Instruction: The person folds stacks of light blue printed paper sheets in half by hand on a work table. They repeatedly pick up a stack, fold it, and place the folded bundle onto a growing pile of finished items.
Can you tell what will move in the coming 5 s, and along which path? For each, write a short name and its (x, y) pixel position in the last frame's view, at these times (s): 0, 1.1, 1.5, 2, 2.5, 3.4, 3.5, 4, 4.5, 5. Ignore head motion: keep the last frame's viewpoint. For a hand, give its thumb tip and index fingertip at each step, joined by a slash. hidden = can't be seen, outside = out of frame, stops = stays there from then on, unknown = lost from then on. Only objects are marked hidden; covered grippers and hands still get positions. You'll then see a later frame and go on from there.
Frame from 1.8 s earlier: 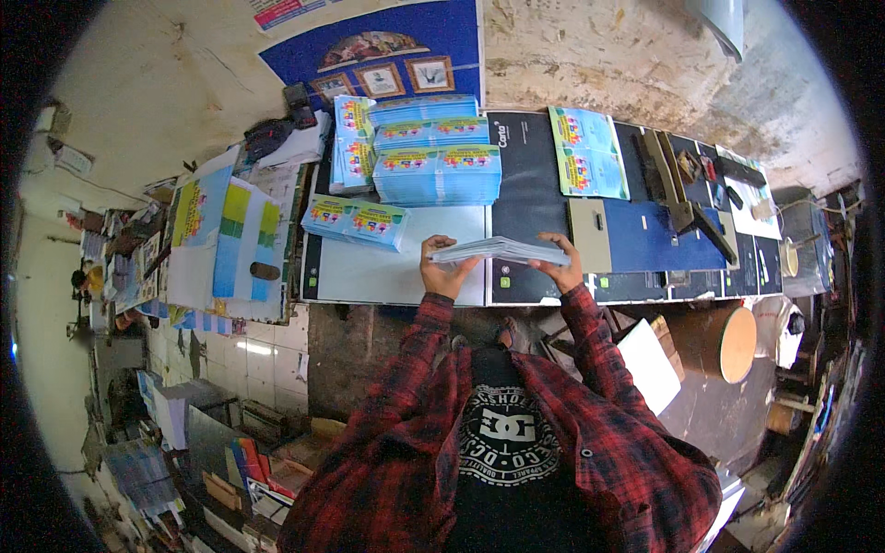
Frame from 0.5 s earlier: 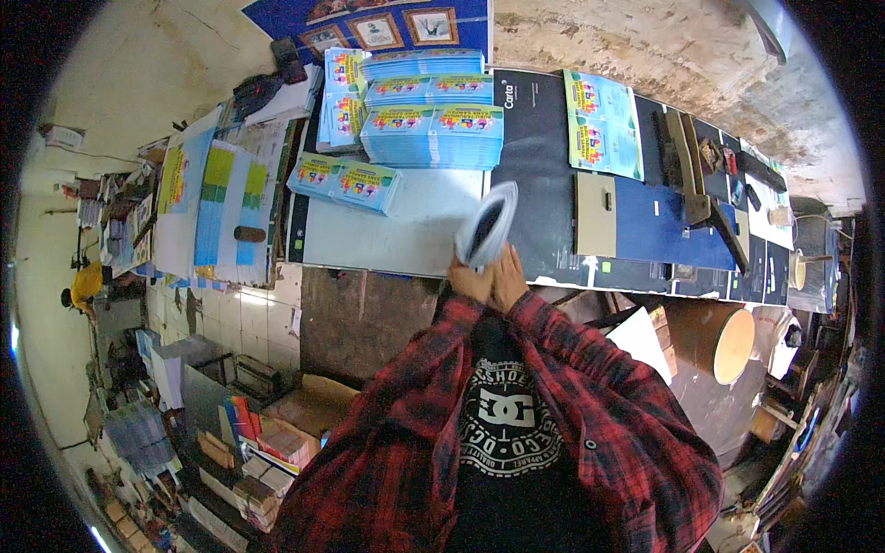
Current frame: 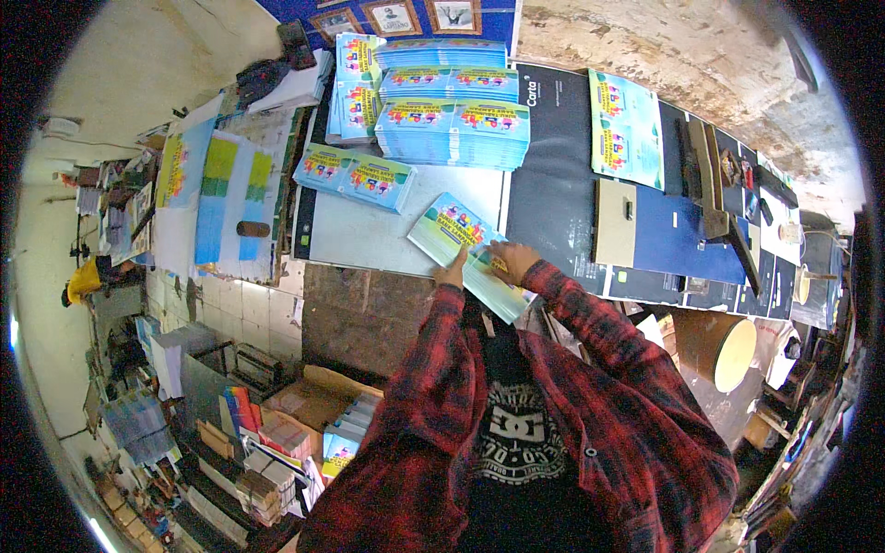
stack of light blue printed sheets: (472, 254) (475, 251) (487, 262) (470, 237) (470, 236) (479, 238) (486, 235) (471, 245) (478, 242) (480, 244)
left hand: (464, 249)/(456, 250) (453, 254)/(455, 254) (466, 281)/(464, 268) (446, 236)/(449, 237) (453, 236)/(457, 239) (477, 232)/(471, 229) (481, 231)/(477, 228) (445, 235)/(454, 245) (455, 238)/(458, 245) (442, 238)/(454, 241)
right hand: (491, 269)/(488, 249) (496, 250)/(520, 224) (496, 244)/(494, 229) (508, 252)/(529, 225) (497, 261)/(520, 226) (487, 252)/(502, 234) (491, 249)/(502, 235) (483, 247)/(490, 248) (488, 245)/(506, 246) (513, 242)/(528, 233)

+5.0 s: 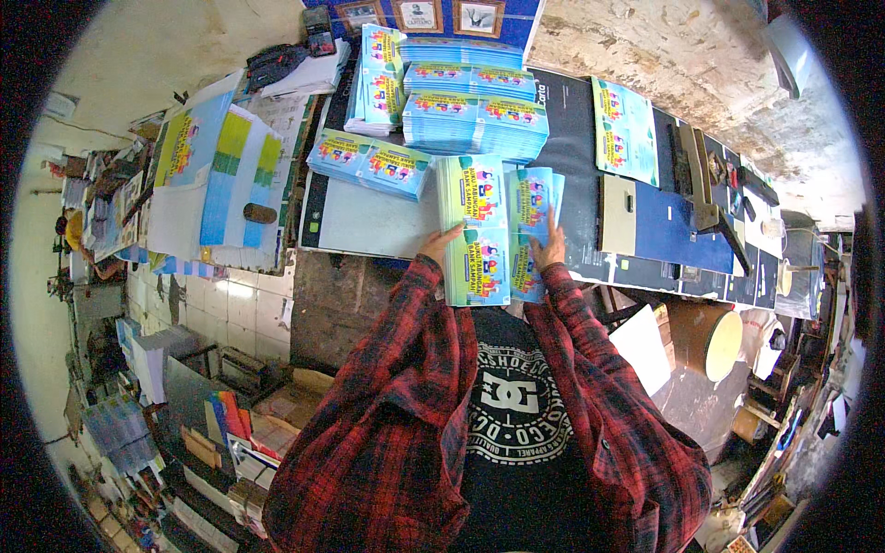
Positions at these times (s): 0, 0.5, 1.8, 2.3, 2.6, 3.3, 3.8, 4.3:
right hand: (528, 231)/(539, 223) (523, 231)/(529, 238) (523, 233)/(539, 216) (507, 224)/(524, 220) (514, 231)/(521, 229) (499, 227)/(526, 206) (518, 229)/(537, 212) (503, 223)/(522, 203)

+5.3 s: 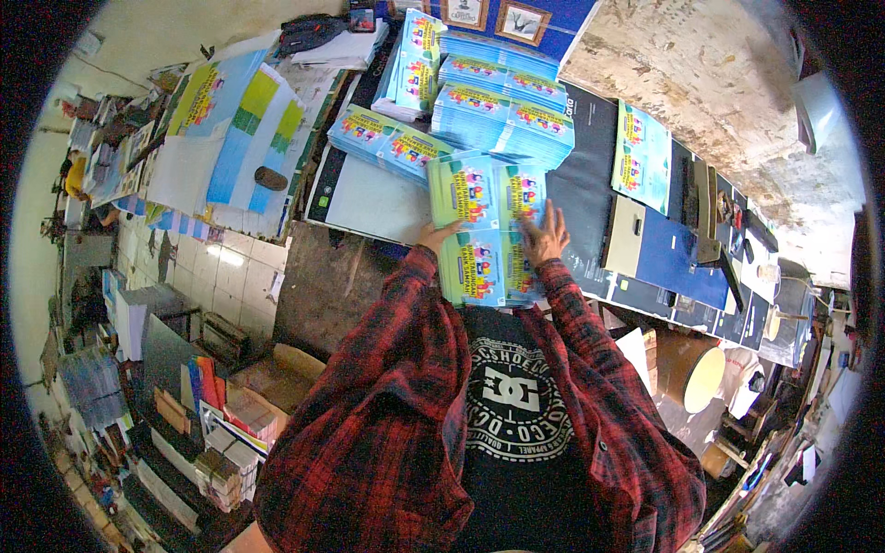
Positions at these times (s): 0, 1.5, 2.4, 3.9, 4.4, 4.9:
stack of light blue printed sheets: (488, 229) (496, 228) (503, 233) (487, 229) (512, 232) (490, 228)
left hand: (458, 221)/(461, 222) (489, 226)/(485, 220) (498, 220)/(495, 220) (445, 197)/(449, 205) (490, 210)/(483, 206) (474, 217)/(464, 210)
right hand: (517, 231)/(524, 219) (522, 236)/(521, 224) (512, 234)/(528, 216) (517, 227)/(527, 223) (517, 224)/(534, 203) (512, 232)/(546, 215)

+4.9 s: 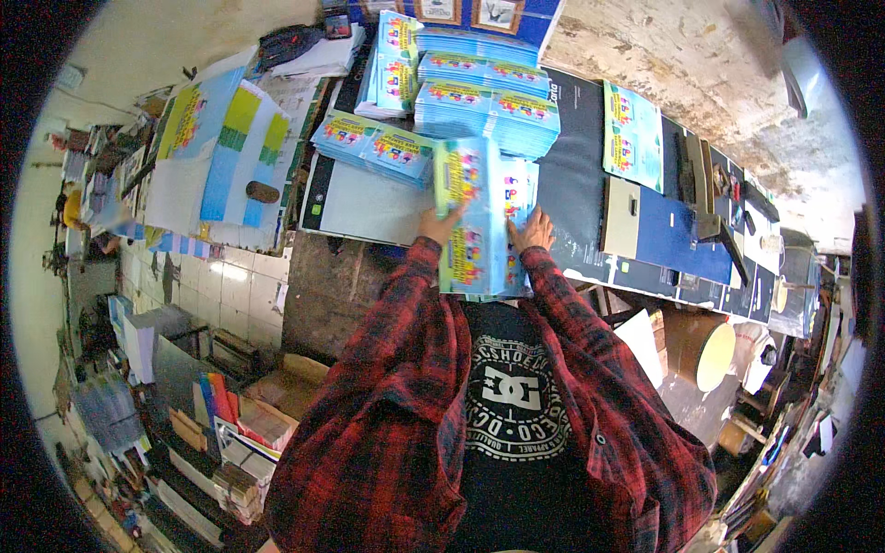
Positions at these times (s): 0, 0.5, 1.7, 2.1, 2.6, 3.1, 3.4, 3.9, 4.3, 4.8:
stack of light blue printed sheets: (484, 221) (484, 219) (491, 226) (491, 224) (532, 202) (524, 213) (502, 227) (459, 221) (463, 231) (466, 238)
left hand: (466, 211)/(456, 206) (475, 233)/(456, 211) (496, 255)/(474, 227) (487, 263)/(490, 235) (484, 272)/(495, 257) (498, 201)/(506, 189) (468, 228)/(473, 206) (424, 224)/(432, 205) (362, 89)/(344, 68) (353, 37)/(337, 22)
right hand: (507, 223)/(539, 204) (505, 231)/(529, 204) (516, 215)/(521, 211) (497, 227)/(521, 213) (526, 219)/(542, 189) (540, 242)/(552, 203) (533, 243)/(533, 204) (493, 228)/(495, 205) (499, 230)/(500, 215) (506, 244)/(506, 234)

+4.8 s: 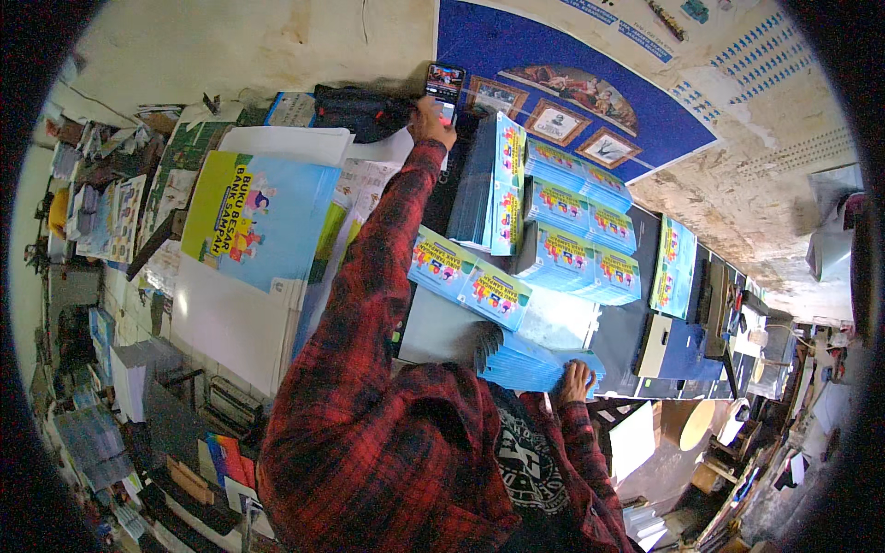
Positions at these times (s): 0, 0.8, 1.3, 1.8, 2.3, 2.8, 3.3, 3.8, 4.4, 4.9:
stack of light blue printed sheets: (532, 365) (528, 354) (520, 354) (517, 355) (519, 347) (517, 350) (522, 352) (499, 345) (507, 342) (508, 346)
left hand: (448, 123)/(433, 97) (511, 361)/(508, 333) (473, 354)/(485, 333) (469, 367)/(477, 344) (460, 333)/(456, 310) (478, 366)/(462, 323) (466, 357)/(478, 332) (461, 353)/(470, 325) (447, 151)/(425, 124) (454, 125)/(431, 90)
right hand: (567, 375)/(569, 366) (556, 364)/(556, 345) (565, 362)/(565, 340) (563, 365)/(564, 347) (603, 333)/(576, 319) (581, 336)/(570, 335) (565, 374)/(563, 337) (532, 348)/(526, 331) (534, 359)/(528, 341) (532, 363)/(532, 342)

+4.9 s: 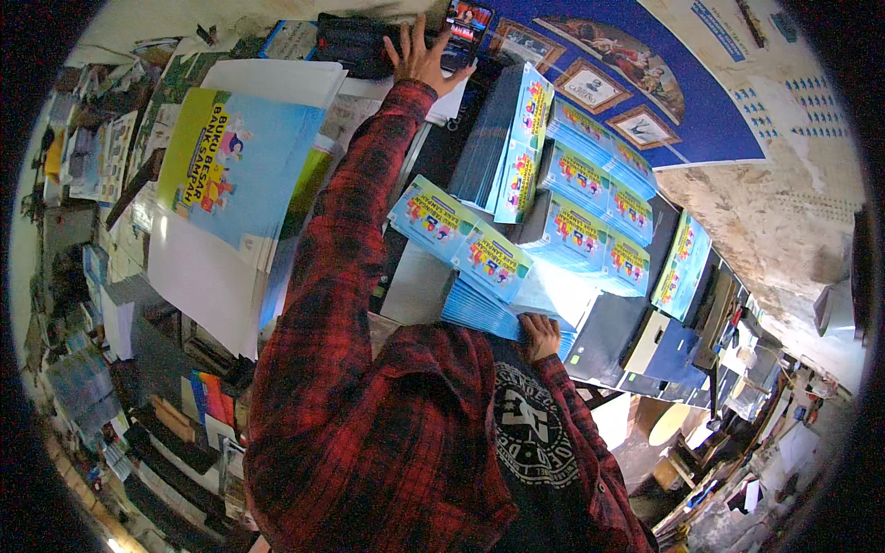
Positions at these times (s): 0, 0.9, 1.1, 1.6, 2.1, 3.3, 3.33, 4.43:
left hand: (469, 69)/(448, 28) (503, 294)/(490, 258) (508, 303)/(500, 258) (482, 323)/(494, 288) (453, 321)/(465, 293) (453, 317)/(467, 297) (453, 317)/(468, 297) (435, 319)/(435, 281)
right hand: (519, 338)/(523, 315) (522, 337)/(524, 314) (519, 335)/(524, 310) (516, 327)/(525, 308) (538, 342)/(547, 322) (549, 342)/(556, 326) (549, 340)/(556, 325) (548, 351)/(568, 323)

